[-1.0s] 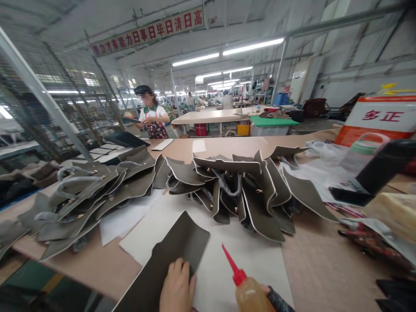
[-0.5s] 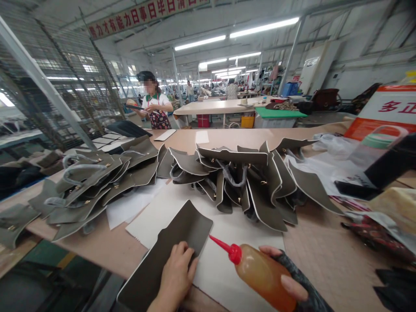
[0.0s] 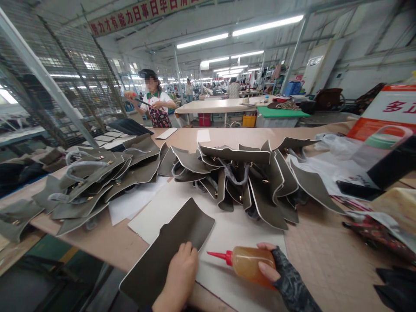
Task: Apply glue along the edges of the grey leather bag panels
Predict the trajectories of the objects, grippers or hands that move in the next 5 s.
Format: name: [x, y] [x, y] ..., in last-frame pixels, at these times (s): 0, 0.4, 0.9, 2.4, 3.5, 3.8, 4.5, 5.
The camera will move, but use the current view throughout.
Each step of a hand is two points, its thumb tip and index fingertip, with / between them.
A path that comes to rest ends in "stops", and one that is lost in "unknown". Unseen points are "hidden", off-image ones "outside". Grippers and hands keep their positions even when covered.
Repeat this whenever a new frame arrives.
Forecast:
glue bottle with red nozzle: [250, 263] [245, 246] [237, 232] [238, 252] [233, 291] [233, 296] [282, 252] [267, 254]
left hand: [190, 255]/[195, 258] [193, 245]/[198, 250] [195, 247]/[200, 250] [197, 245]/[200, 250] [197, 246]/[201, 250] [197, 246]/[201, 250] [199, 248]/[203, 249] [202, 244]/[209, 236]
right hand: [261, 260]/[258, 248] [250, 246]/[253, 233] [244, 235]/[244, 222] [245, 253]/[246, 236] [242, 291]/[238, 268] [241, 297]/[237, 272] [294, 256]/[268, 247] [273, 250]/[259, 252]

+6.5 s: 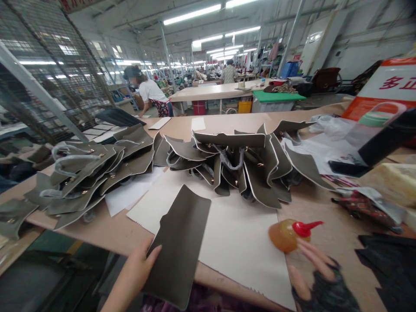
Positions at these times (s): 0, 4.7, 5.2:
grey leather bag panel: [177, 244] [172, 188] [172, 188]
grey leather bag panel: [230, 140] [187, 233] [196, 243]
left hand: [160, 245]/[162, 238] [203, 188]/[208, 189] [220, 260]/[210, 244]

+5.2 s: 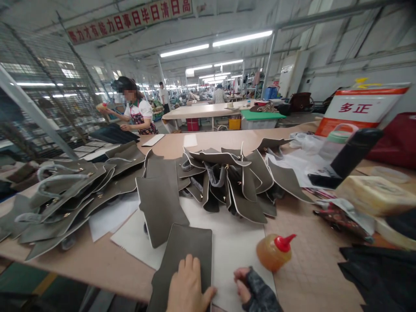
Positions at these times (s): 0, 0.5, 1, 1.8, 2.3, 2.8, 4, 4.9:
glue bottle with red nozzle: [273, 252] [272, 246] [275, 291] [254, 255] [243, 243] [243, 244] [251, 270] [260, 309]
grey leather bag panel: [183, 267] [184, 267] [182, 273] [183, 280] [183, 281] [183, 284] [185, 287] [184, 292]
left hand: [209, 287]/[200, 268] [199, 281]/[204, 273] [205, 265]/[206, 251] [206, 260]/[210, 255] [207, 259]/[209, 253] stops
right hand: [240, 277]/[238, 278] [266, 252]/[271, 236] [298, 289]/[271, 257] [261, 255]/[262, 241] [249, 246]/[246, 232] [248, 246]/[245, 231] [255, 272]/[252, 256] outside/[258, 288]

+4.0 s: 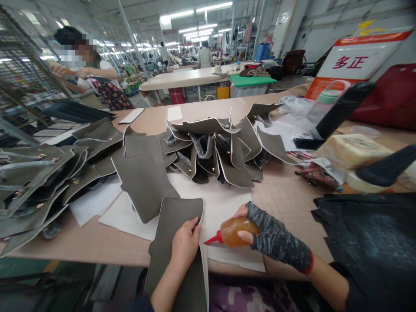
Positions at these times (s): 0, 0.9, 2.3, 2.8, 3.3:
glue bottle with red nozzle: [237, 231] [244, 262] [277, 219] [275, 206] [266, 209]
left hand: [197, 226]/[198, 219] [198, 226]/[197, 219] [197, 227]/[198, 220] [161, 241]/[155, 232] [161, 248]/[157, 246]
right hand: [240, 232]/[238, 218] [248, 262]/[242, 244] [282, 218]/[259, 217] [267, 213]/[274, 205] [252, 245]/[250, 231]

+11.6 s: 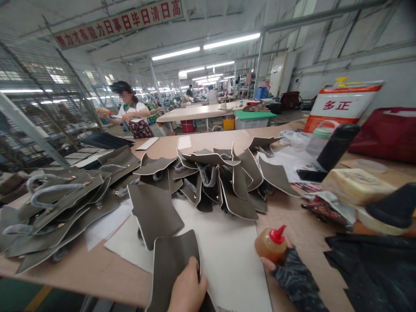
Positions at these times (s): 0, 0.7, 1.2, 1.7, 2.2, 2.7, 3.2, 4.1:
glue bottle with red nozzle: [271, 244] [262, 267] [242, 257] [230, 244] [228, 241] [232, 252] [241, 275] [256, 311]
grey leather bag panel: [177, 270] [177, 276] [176, 279] [176, 282] [177, 284] [177, 285] [176, 287] [177, 293]
left hand: [200, 274]/[200, 272] [193, 280]/[203, 272] [195, 266]/[200, 265] [197, 265]/[201, 261] stops
right hand: [267, 252]/[284, 230] [280, 267]/[255, 253] [248, 257]/[247, 242] [238, 249]/[232, 235] [234, 245]/[227, 233] [239, 255]/[231, 241] [248, 276]/[241, 263] outside/[254, 293]

